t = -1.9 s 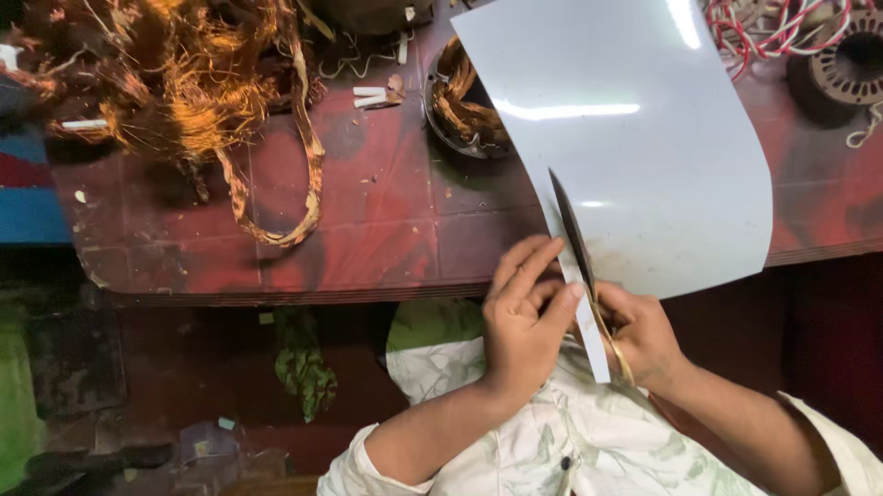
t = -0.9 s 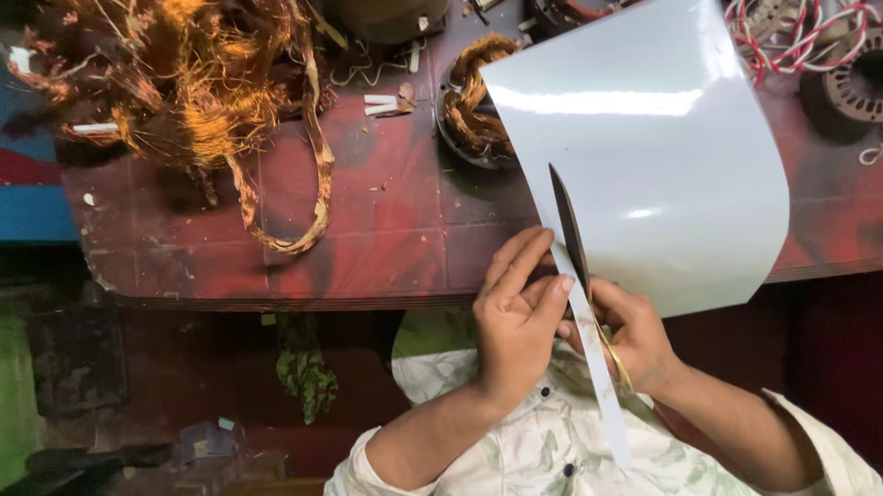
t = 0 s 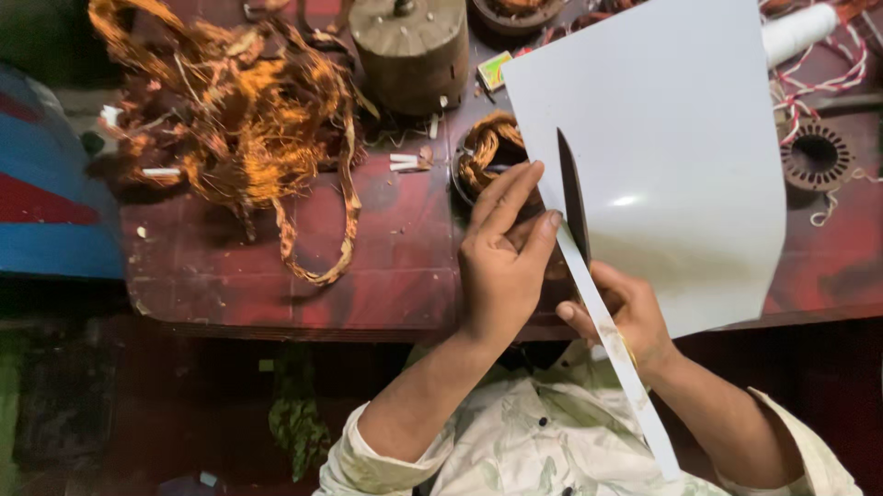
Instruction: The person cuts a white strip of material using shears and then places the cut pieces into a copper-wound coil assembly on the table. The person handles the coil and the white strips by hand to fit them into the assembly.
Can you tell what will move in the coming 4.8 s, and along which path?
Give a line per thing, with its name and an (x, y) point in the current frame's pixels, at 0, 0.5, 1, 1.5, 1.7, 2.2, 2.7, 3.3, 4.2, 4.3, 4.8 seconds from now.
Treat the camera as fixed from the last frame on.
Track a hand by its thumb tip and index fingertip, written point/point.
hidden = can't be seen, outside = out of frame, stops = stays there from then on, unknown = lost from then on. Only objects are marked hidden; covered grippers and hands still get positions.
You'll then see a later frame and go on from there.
large shears with brass handles: (585, 255) (572, 178) (574, 138) (580, 84) (584, 79) (579, 72) (597, 65) (601, 65) (787, 82) (783, 76) (805, 29)
large glossy white sheet: (655, 165) (641, 126) (642, 121) (669, 64) (688, 52) (665, 79) (683, 91) (683, 91) (668, 128) (667, 129) (789, 50)
narrow white strip: (614, 344) (599, 283) (592, 239) (588, 159) (586, 145) (576, 138) (596, 153) (597, 158) (556, 72) (562, 39) outside
left hand: (551, 215)/(540, 164) (545, 158)/(532, 102) (553, 131)/(540, 75) (563, 55)/outside (559, 19)/outside (559, 50)/outside (584, 71)/(576, 15) (583, 81)/(578, 33) (475, 14)/(465, 5) (457, 6)/(446, 1) (436, 18)/(424, 14)
right hand: (560, 308)/(556, 275) (547, 236)/(547, 208) (547, 189)/(547, 169) (554, 146)/(551, 122) (548, 134)/(550, 102) (544, 128)/(544, 101) (562, 121)/(559, 103) (568, 113)/(569, 98) (737, 145)/(808, 103) (741, 141)/(801, 98) (779, 67)/(832, 32)

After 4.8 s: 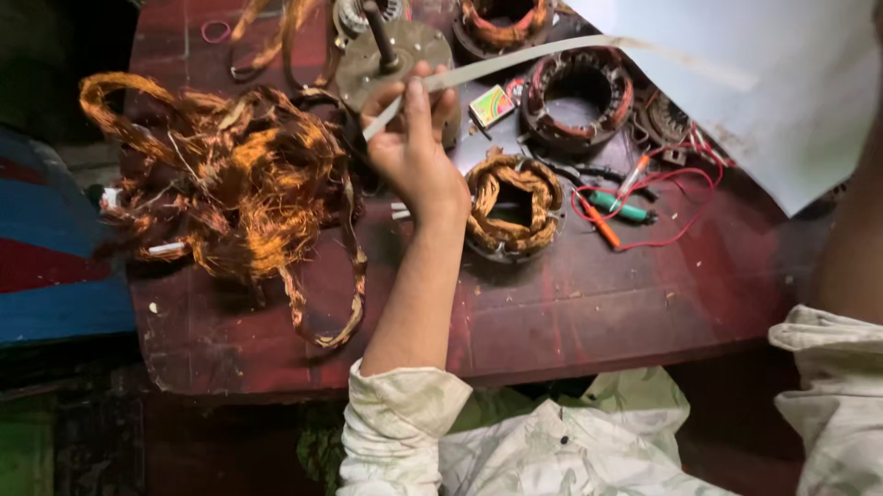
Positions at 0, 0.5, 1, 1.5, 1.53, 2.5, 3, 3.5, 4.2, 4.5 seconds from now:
large shears with brass handles: (778, 59) (798, 5) (557, 147) (592, 125) (593, 128) (553, 185) (550, 187) (553, 188) (639, 169) (719, 180)
large glossy white sheet: (766, 76) (717, 46) (734, 67) stops
narrow white strip: (552, 48) (508, 52) (448, 45) (566, 64) (563, 66) (576, 100) (518, 137) (451, 150) (471, 150) (514, 122)
left hand: (414, 87)/(402, 82) (431, 94)/(406, 86) (389, 103)/(381, 104) (449, 110)/(436, 109) (450, 109)/(438, 105) (505, 143)/(492, 145) (521, 146)/(500, 150) (506, 142)/(497, 137) (535, 137)/(531, 143) (581, 163)/(588, 147)
right hand: (758, 91)/(807, 54) (727, 37)/(747, 7) (566, 211)/(541, 180) (576, 195)/(566, 161) (575, 196)/(566, 161) (555, 257)/(538, 221) (552, 262)/(538, 218) (547, 256)/(541, 225) (584, 227)/(593, 193) (626, 204)/(660, 158)

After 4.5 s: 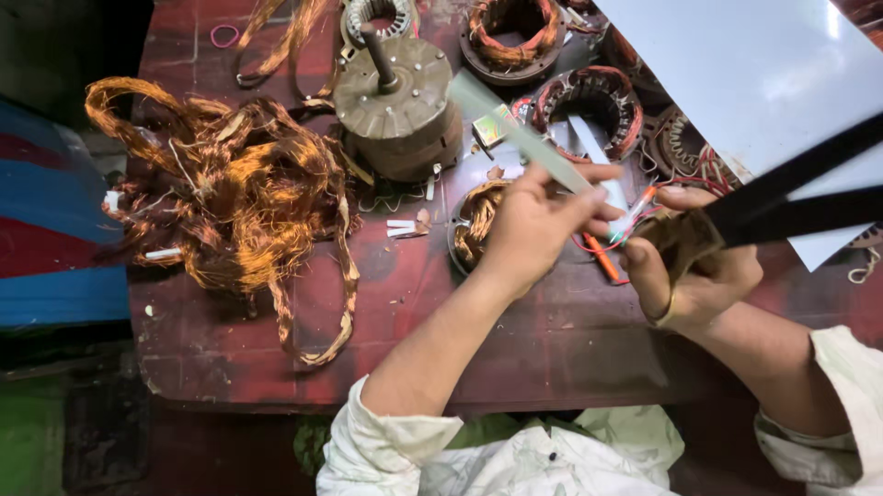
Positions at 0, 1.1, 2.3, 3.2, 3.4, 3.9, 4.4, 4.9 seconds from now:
large shears with brass handles: (738, 220) (590, 171) (577, 188) (589, 172) (603, 162) (585, 174) (583, 182) (577, 180)
narrow white strip: (524, 141) (565, 75) (533, 79) (553, 91) (573, 101) (544, 121) (545, 158) (537, 157)
left hand: (592, 188)/(601, 171) (543, 179)/(566, 153) (543, 168)/(534, 112) (561, 186)/(552, 130) (576, 188)/(570, 131) (553, 173)/(537, 120) (541, 184)/(527, 128) (543, 173)/(526, 123)
right hand: (636, 236)/(677, 192) (561, 236)/(574, 196) (552, 255)/(557, 220) (562, 242)/(567, 221) (570, 234)/(569, 199) (567, 242)/(567, 214) (553, 262)/(558, 211) (552, 256)/(560, 235)

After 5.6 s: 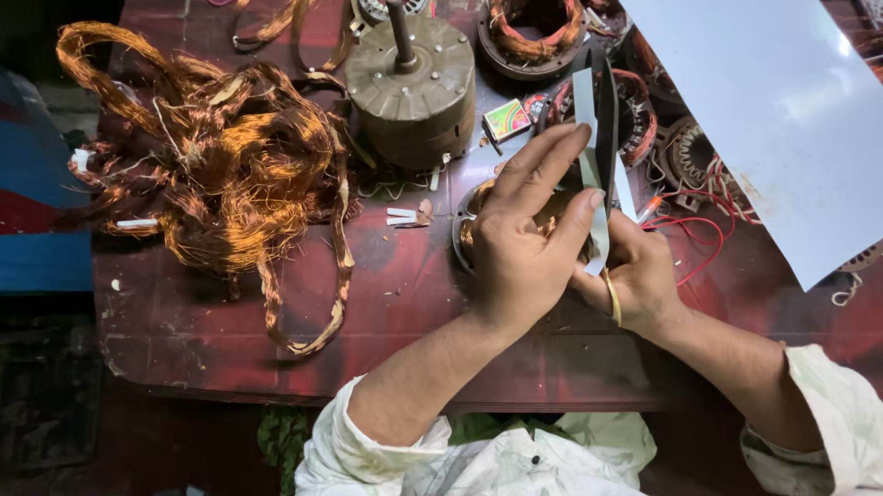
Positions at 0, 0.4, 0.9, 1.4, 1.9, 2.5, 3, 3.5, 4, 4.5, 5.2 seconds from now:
large shears with brass handles: (608, 172) (628, 163) (626, 159) (634, 152) (709, 148) (807, 134) (781, 131) (715, 141) (686, 153) (668, 168) (667, 161)
narrow white strip: (590, 172) (611, 180) (611, 196) (620, 212) (556, 179) (607, 300) stops
narrow white strip: (622, 183) (622, 183) (622, 183) (622, 183) (622, 183) (622, 183) (654, 80) (662, 98) (744, 1) (740, 15) (746, 28)
left hand: (589, 195)/(578, 141) (609, 211)/(604, 148) (608, 211)/(600, 148) (619, 222)/(613, 166) (557, 190)/(553, 154) (598, 203)/(629, 185) (610, 100)/(611, 69) (641, 65)/outside (656, 60)/(698, 20) (674, 90)/(697, 12) (682, 92)/(713, 12)
right hand: (563, 265)/(576, 229) (574, 254)/(586, 208) (576, 252)/(578, 223) (585, 248)/(593, 198) (637, 184)/(677, 140) (747, 107)/(811, 70) (699, 150)/(757, 104) (645, 210)/(674, 147) (629, 224)/(645, 162) (617, 242)/(624, 171) (617, 236)/(626, 169)

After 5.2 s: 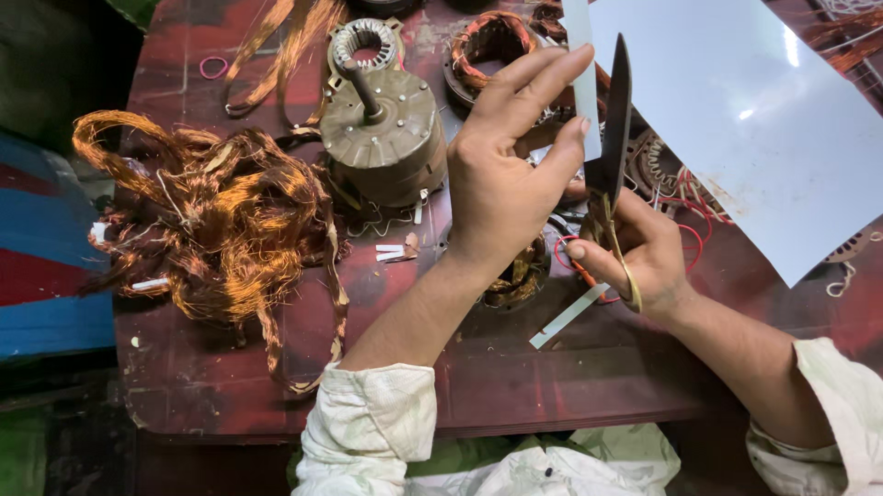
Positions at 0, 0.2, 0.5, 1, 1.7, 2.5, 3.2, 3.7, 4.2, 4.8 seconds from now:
large shears with brass handles: (606, 176) (606, 179) (605, 177) (604, 178) (615, 177) (619, 168) (630, 167) (637, 163) (623, 170) (627, 164)
narrow white strip: (584, 76) (584, 79) (586, 81) (593, 82) (602, 86) (610, 93) (622, 105) (630, 107) (609, 129) (611, 128)
left hand: (580, 122)/(581, 59) (578, 124)/(578, 66) (582, 130)/(582, 69) (582, 142)/(576, 73) (595, 141)/(594, 95) (593, 156)/(599, 108) (604, 167)/(608, 121) (612, 173)/(622, 124) (595, 153)/(600, 104) (595, 163)/(605, 111)
right hand: (572, 249)/(573, 188) (573, 249)/(572, 189) (570, 249)/(570, 191) (567, 248)/(570, 190) (572, 241)/(577, 196) (574, 231)/(583, 203) (580, 227)/(588, 200) (584, 219)/(590, 171) (578, 237)/(578, 203) (576, 232)/(579, 200)

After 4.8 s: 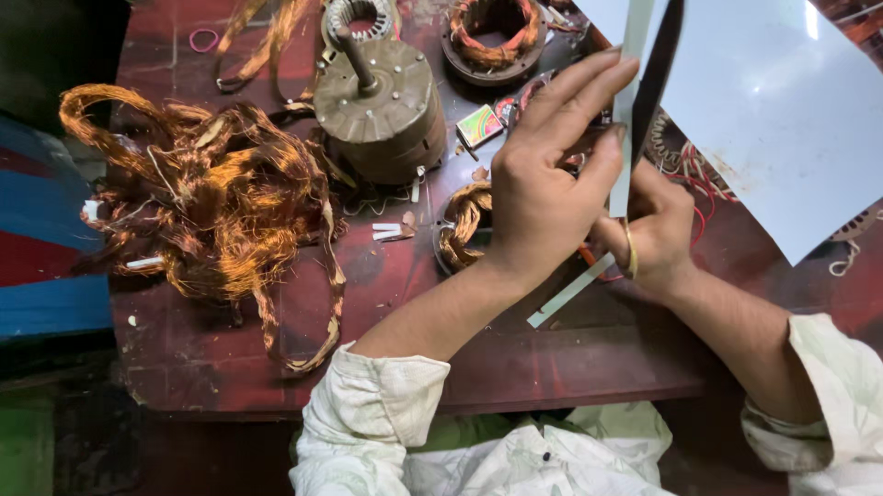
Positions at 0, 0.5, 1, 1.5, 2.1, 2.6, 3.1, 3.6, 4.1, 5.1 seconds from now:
large shears with brass handles: (640, 138) (646, 130) (650, 116) (628, 125) (637, 119) (645, 111) (656, 113) (664, 109) (663, 107) (595, 140)
narrow white strip: (625, 99) (636, 94) (643, 74) (619, 124) (627, 136) (628, 143) (638, 154) (640, 164) (639, 166) (422, 196)
left hand: (609, 135)/(623, 77) (618, 142)/(630, 86) (624, 143)/(637, 84) (607, 123)/(613, 57) (616, 135)/(623, 69) (620, 140)/(628, 80) (630, 152)/(640, 88) (637, 160)/(650, 92) (637, 163)/(651, 93) (400, 187)/(401, 170)
right hand: (585, 209)/(588, 176) (586, 207)/(595, 181) (586, 203)/(597, 153) (572, 201)/(577, 164) (584, 197)/(589, 169) (584, 194)/(590, 166) (595, 185)/(604, 143) (606, 182)/(609, 150) (603, 178)/(606, 146) (586, 180)/(612, 141)

